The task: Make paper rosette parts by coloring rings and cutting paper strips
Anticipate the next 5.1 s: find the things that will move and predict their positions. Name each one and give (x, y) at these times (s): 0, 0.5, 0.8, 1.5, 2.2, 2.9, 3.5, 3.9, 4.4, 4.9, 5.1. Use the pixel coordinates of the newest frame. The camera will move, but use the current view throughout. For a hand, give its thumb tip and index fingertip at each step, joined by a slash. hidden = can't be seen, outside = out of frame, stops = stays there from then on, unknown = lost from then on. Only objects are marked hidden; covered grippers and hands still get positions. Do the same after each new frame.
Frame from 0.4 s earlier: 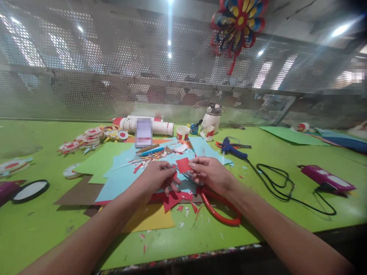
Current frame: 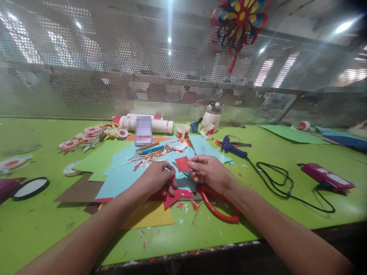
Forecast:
small red paper square: (182, 163) (183, 163) (184, 161) (179, 159) (163, 144) (155, 135) (157, 136) (159, 138) stops
large red-handled scissors: (209, 199) (209, 199) (209, 199) (209, 199) (205, 188) (199, 176) (193, 173) (194, 174) (194, 176) (190, 177) (190, 178)
left hand: (178, 173)/(177, 175) (172, 165)/(169, 163) (177, 161)/(177, 163) (178, 160)/(174, 162) (163, 146)/(160, 148) (154, 139)/(152, 141) (155, 140)/(154, 143) (157, 141)/(155, 144) stops
right hand: (187, 163)/(189, 165) (187, 163)/(189, 165) (187, 162)/(191, 163) (186, 160)/(187, 164) (220, 202)/(201, 179) (204, 192)/(193, 179) (193, 190)/(184, 181) (193, 191)/(187, 184) (194, 192)/(185, 182) (192, 193)/(184, 183) (191, 193)/(183, 181)

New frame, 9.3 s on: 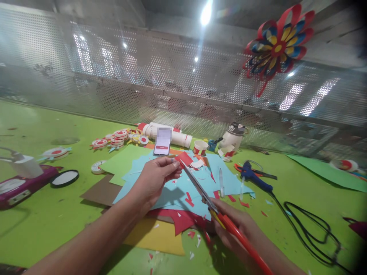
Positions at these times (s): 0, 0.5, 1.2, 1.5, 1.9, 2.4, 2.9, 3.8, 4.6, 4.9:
left hand: (183, 164)/(180, 166) (183, 164)/(180, 167) (180, 162)/(179, 164) (177, 159)/(178, 164) (178, 159)/(178, 164) (179, 159)/(179, 163) (179, 161)/(179, 166) (181, 161)/(178, 165) (178, 156)/(177, 161) (179, 159)/(177, 164)
right hand: (212, 222)/(201, 203) (211, 221)/(200, 204) (212, 224)/(199, 206) (212, 227)/(199, 208) (212, 227)/(200, 209) (212, 224)/(202, 211) (212, 226)/(200, 214) (212, 226)/(200, 211) (215, 218)/(203, 210) (218, 220)/(203, 209)

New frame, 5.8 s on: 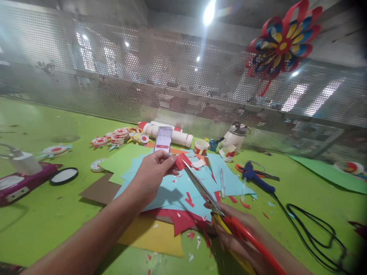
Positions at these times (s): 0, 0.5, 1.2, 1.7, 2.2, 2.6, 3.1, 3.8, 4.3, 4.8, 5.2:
right hand: (222, 233)/(206, 208) (213, 219)/(201, 211) (214, 223)/(201, 211) (214, 221)/(201, 209) (214, 224)/(200, 209) (215, 222)/(202, 209) stops

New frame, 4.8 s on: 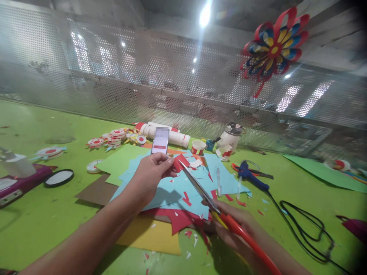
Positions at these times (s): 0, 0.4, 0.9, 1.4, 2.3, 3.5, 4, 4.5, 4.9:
small red paper square: (181, 163) (181, 163) (180, 163) (181, 163) (179, 154) stops
large red-handled scissors: (219, 212) (219, 213) (220, 212) (223, 213) (230, 201) (212, 212) stops
right hand: (212, 220)/(199, 207) (212, 218)/(199, 207) (210, 219)/(201, 210) (215, 221)/(206, 218) (229, 217)/(216, 202) (208, 223)/(197, 202) (210, 224)/(197, 204) (205, 224)/(195, 206) (208, 222)/(196, 203)

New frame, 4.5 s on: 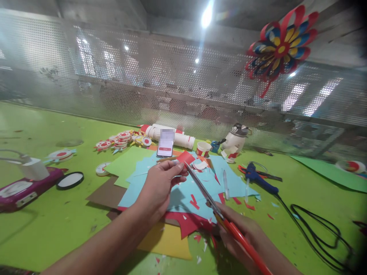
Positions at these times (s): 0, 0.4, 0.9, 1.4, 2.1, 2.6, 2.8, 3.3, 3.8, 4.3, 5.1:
small red paper square: (186, 159) (186, 159) (185, 161) (186, 164) (188, 161) (202, 172) (211, 182) (205, 179) (198, 176) (181, 186) hidden
large red-handled scissors: (221, 217) (221, 217) (220, 219) (223, 223) (227, 214) (229, 211) (230, 227) stops
left hand: (187, 164)/(185, 167) (187, 165)/(185, 168) (187, 166)/(185, 169) (188, 169)/(185, 172) (188, 166)/(183, 168) (201, 180)/(195, 180) (208, 191)/(201, 190) (206, 183)/(200, 188) (200, 181)/(193, 185) (182, 187)/(179, 187) (207, 192)/(203, 194)
right hand: (215, 228)/(204, 209) (219, 226)/(204, 207) (219, 230)/(205, 211) (215, 233)/(207, 232) (228, 230)/(217, 223) (230, 203)/(227, 200) (218, 194)/(213, 192) (208, 188)/(210, 199) (212, 188)/(213, 197) (213, 190)/(211, 197) (210, 189)/(209, 199)

